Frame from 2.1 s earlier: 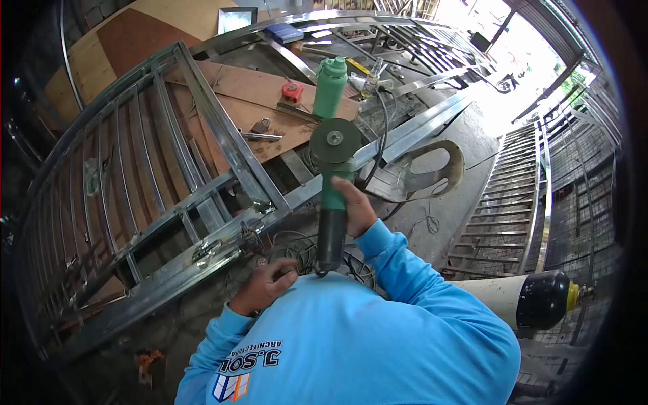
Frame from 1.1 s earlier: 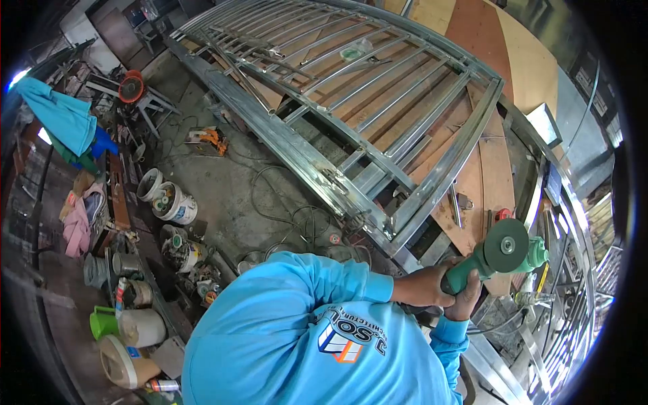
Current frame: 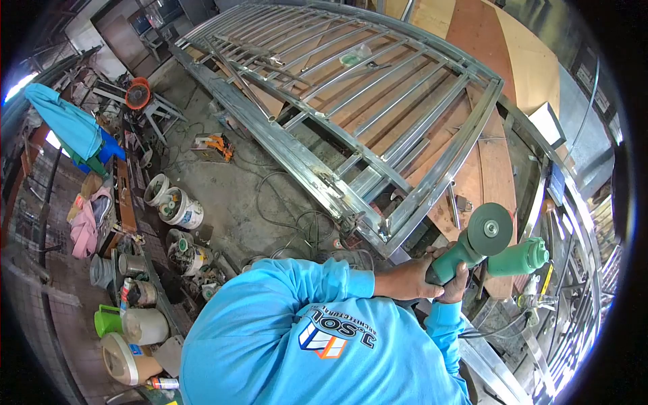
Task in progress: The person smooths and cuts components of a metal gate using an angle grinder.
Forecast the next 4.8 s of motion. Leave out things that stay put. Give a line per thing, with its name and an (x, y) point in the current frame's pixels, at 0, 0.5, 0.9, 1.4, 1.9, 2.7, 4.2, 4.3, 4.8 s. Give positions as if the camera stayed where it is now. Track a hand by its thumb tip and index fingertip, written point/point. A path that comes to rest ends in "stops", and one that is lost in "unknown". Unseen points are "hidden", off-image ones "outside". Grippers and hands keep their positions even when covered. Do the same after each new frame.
green angle grinder: (461, 253) (471, 273) (443, 300) (404, 352) (419, 325) (420, 363) (456, 276) (442, 268) (456, 274)
metal rod with bent handle: (275, 67) (275, 67) (275, 67) (290, 58) (349, 62) (419, 217) (413, 207) stops
left hand: (439, 294)/(441, 256) (319, 115)/(329, 111) (284, 77)/(288, 74) (287, 78)/(291, 73) (346, 96)/(349, 89) (416, 228)/(425, 220) (393, 214)/(396, 205) stops
right hand: (466, 266)/(448, 246) (481, 277)/(472, 257) (450, 310)/(449, 288) (410, 365)/(425, 343) (429, 336)/(438, 310) (425, 379)/(427, 353) (436, 275)/(471, 270) (422, 271)/(458, 265) (437, 274)/(468, 271)

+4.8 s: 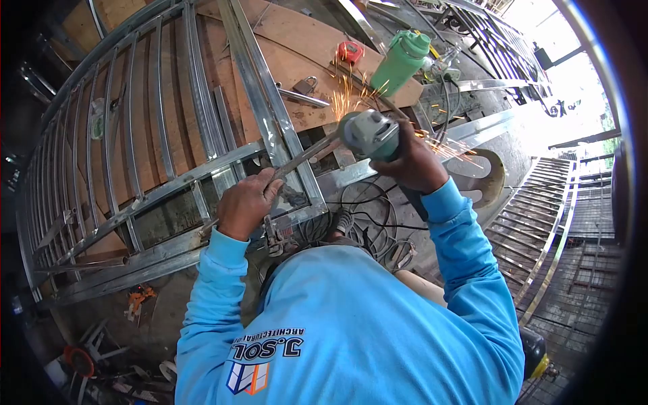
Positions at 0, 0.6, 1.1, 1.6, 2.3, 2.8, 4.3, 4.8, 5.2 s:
green angle grinder: (385, 146) (380, 153) (390, 153) (393, 150) (362, 156) (375, 146) (368, 162) (377, 158) (368, 160)
left hand: (280, 183)/(270, 171) (276, 184)/(271, 169) (278, 182)/(273, 167) (280, 179)/(272, 167) (286, 174)/(271, 175) (287, 176)/(271, 174) stops
right hand: (374, 167)/(389, 130) (374, 176)/(384, 135) (380, 176)/(394, 136) (382, 171)/(399, 134) (357, 177)/(373, 137) (369, 168)/(381, 129) (364, 183)/(385, 147) (367, 179)/(392, 143) (361, 182)/(386, 144)

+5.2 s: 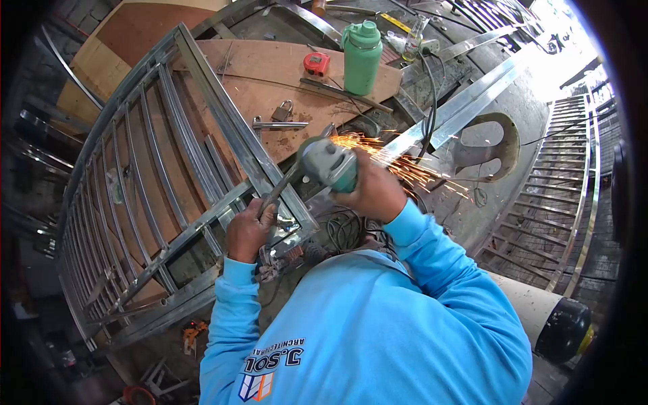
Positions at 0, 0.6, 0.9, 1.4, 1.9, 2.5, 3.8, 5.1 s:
green angle grinder: (341, 173) (357, 166) (355, 172) (355, 168) (349, 170) (366, 153) (359, 163) (323, 200)
metal rod with bent handle: (278, 187) (284, 185) (284, 183) (285, 183) (280, 188) (275, 190) (271, 199) (270, 203)
left hand: (276, 206)/(263, 207) (271, 209)/(260, 200) (271, 208)/(261, 199) (268, 209)/(259, 201) (269, 207)/(257, 205) (266, 210)/(257, 202) (251, 229)/(242, 220) (248, 230)/(241, 219)
right hand: (339, 197)/(357, 151) (351, 191)/(372, 151) (348, 196)/(372, 153) (349, 191)/(373, 152) (349, 197)/(369, 155) (363, 180)/(375, 137) (351, 192)/(362, 149) (327, 225)/(335, 177)

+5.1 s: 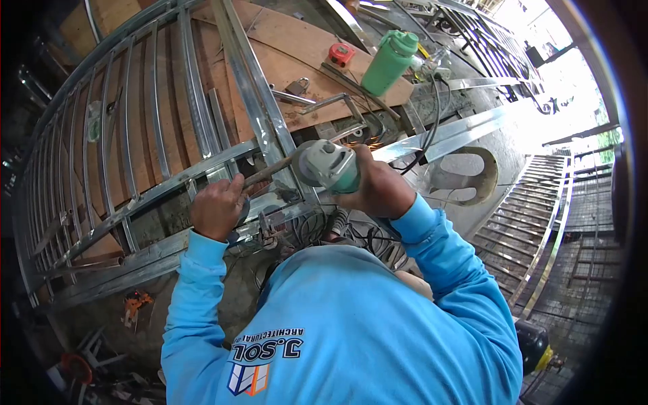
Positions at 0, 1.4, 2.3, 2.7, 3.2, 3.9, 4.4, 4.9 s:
green angle grinder: (342, 174) (345, 183) (377, 163) (363, 165) (374, 157) (360, 167) (359, 165) (370, 158)
metal rod with bent handle: (275, 168) (284, 165) (292, 162) (288, 162) (294, 157) (296, 152) (287, 162) (287, 163)
left hand: (244, 193)/(239, 178) (249, 189)/(243, 172) (249, 193)/(246, 176) (262, 190)/(252, 176) (263, 188)/(251, 178) (266, 186)/(254, 178) (267, 187)/(254, 177) (254, 192)/(253, 172)
right hand: (341, 200)/(358, 155) (341, 203)/(363, 166) (362, 183)/(389, 154) (356, 184)/(382, 155) (366, 177)/(389, 150) (352, 186)/(377, 152) (357, 184)/(377, 145) (362, 179)/(383, 139)

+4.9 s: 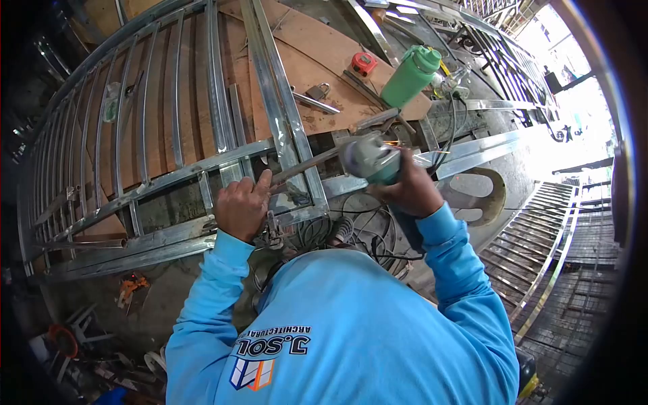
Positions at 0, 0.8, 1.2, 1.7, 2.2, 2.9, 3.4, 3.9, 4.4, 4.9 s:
green angle grinder: (383, 170) (382, 169) (367, 178) (368, 179) (439, 219) (410, 181) (417, 175) (395, 183) (400, 185) (428, 190)
metal rod with bent handle: (302, 167) (306, 165) (303, 168) (303, 168) (318, 169) (315, 177) (310, 178) (314, 175) (315, 172) (317, 169)
left hand: (266, 191)/(267, 172) (262, 190)/(268, 171) (262, 192)/(269, 171) (260, 191)/(268, 172) (273, 189)/(263, 179) (279, 196)/(259, 189) (280, 194)/(260, 190) (283, 196)/(259, 192) (270, 196)/(258, 188) (279, 194)/(258, 189)
right hand: (373, 190)/(397, 154) (371, 190)/(395, 157) (361, 199)/(385, 166) (362, 201)/(387, 165) (428, 228)/(448, 209) (401, 198)/(420, 169) (402, 193)/(424, 168) (378, 203)/(406, 177) (381, 200)/(411, 181) (418, 192)/(439, 180)

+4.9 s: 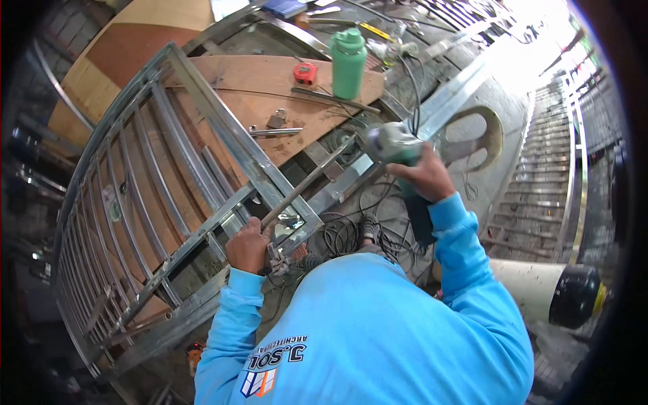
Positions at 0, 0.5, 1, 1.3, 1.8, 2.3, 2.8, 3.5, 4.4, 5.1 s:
green angle grinder: (403, 162) (419, 191) (418, 148) (389, 116) (339, 148) (344, 156) (321, 116) (305, 107) stops
metal rod with bent handle: (299, 189) (282, 180) (252, 181) (247, 190) stops
black power plug with cord: (406, 54) (406, 54) (406, 54) (404, 54) (401, 54) (398, 55) (415, 56) (449, 90) hidden hidden
left hand: (273, 225)/(255, 229) (257, 230)/(244, 235) (241, 236)/(226, 234) (291, 226)/(281, 209) (384, 158)/(368, 162) (383, 165)/(364, 166) (353, 124)/(337, 134) (335, 122)/(308, 131) unknown
right hand: (392, 169)/(412, 146) (439, 177)/(412, 174) (439, 138)/(407, 131) (402, 106)/(378, 104) (396, 51)/(393, 50) (395, 53)/(401, 52) (413, 60)/(420, 53) (440, 94)/(443, 89) (382, 119)/(368, 100) (292, 136)/(288, 115)

